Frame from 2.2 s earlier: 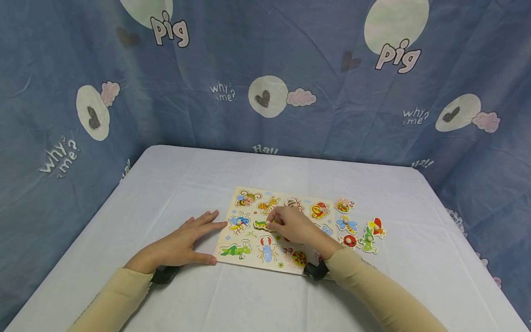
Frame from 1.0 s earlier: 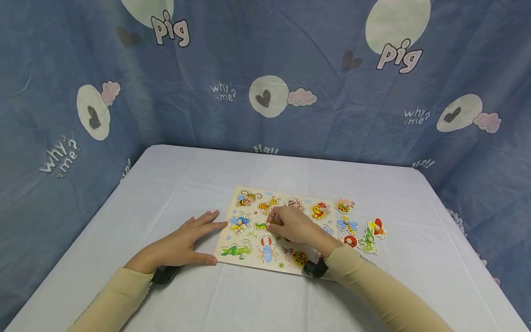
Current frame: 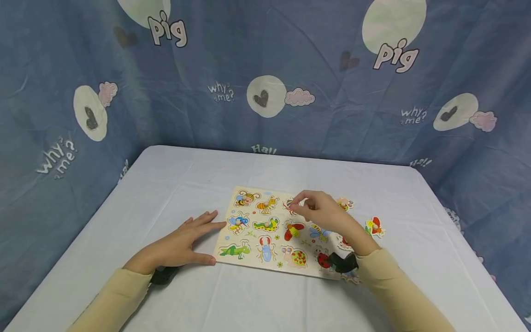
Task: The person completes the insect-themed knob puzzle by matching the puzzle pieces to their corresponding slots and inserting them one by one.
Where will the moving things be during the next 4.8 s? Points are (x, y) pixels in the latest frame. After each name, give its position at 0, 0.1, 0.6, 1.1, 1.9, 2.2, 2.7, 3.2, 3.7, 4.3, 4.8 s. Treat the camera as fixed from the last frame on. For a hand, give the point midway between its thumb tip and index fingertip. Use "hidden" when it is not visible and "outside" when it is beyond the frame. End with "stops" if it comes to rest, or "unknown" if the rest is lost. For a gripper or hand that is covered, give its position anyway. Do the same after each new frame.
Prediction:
right hand: (283, 207) (291, 206) (327, 208) (354, 207) (367, 223) (367, 228) (368, 228) (379, 226) (379, 225) (375, 224) (372, 226)

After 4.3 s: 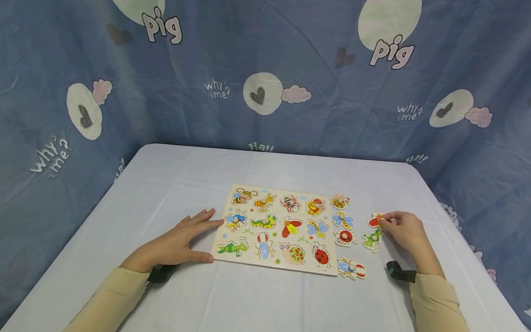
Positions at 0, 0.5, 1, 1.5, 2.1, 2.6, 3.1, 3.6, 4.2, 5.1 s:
red-winged firefly puzzle piece: (377, 220) (377, 222) (377, 222) (368, 215) (345, 214) (329, 217) (312, 219) (297, 225) (290, 226) (290, 227)
right hand: (372, 221) (369, 222) (368, 222) (359, 214) (335, 213) (320, 215) (303, 218) (289, 223) (282, 226) (284, 226)

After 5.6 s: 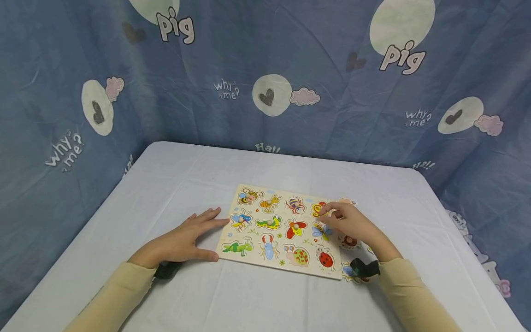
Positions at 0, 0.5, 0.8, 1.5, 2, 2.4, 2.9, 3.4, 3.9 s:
blue-winged dragonfly puzzle piece: (348, 223) (348, 223) (348, 223) (345, 224) (353, 223) (358, 225) stops
right hand: (311, 218) (329, 216) (336, 219) (338, 221) (346, 221) (351, 223) stops

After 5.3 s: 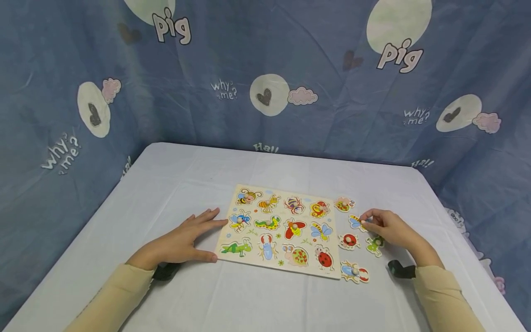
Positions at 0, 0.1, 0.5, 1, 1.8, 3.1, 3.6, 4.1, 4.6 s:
blue-winged dragonfly puzzle piece: (358, 222) (357, 222) (355, 220) (346, 221) (322, 230) stops
right hand: (351, 222) (351, 222) (349, 220) (341, 221) (320, 229) (314, 233) (331, 225) (354, 233) (365, 241)

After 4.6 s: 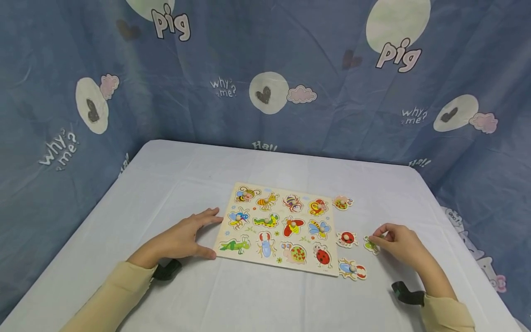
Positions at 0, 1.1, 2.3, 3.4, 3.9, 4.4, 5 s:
green grasshopper puzzle piece: (372, 243) (376, 238) (382, 239) (372, 234) (346, 225) (306, 226) (278, 232)
right hand: (363, 239) (368, 238) (375, 240) (368, 236) (339, 227) (303, 227) (275, 232)

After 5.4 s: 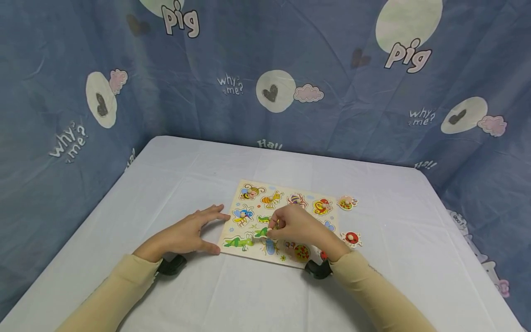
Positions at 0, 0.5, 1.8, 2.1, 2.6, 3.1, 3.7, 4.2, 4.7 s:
green grasshopper puzzle piece: (265, 233) (244, 239) (236, 243) stops
right hand: (263, 233) (248, 238) (233, 243) (233, 243) (244, 238) (287, 237) (329, 250) (343, 267) (348, 271)

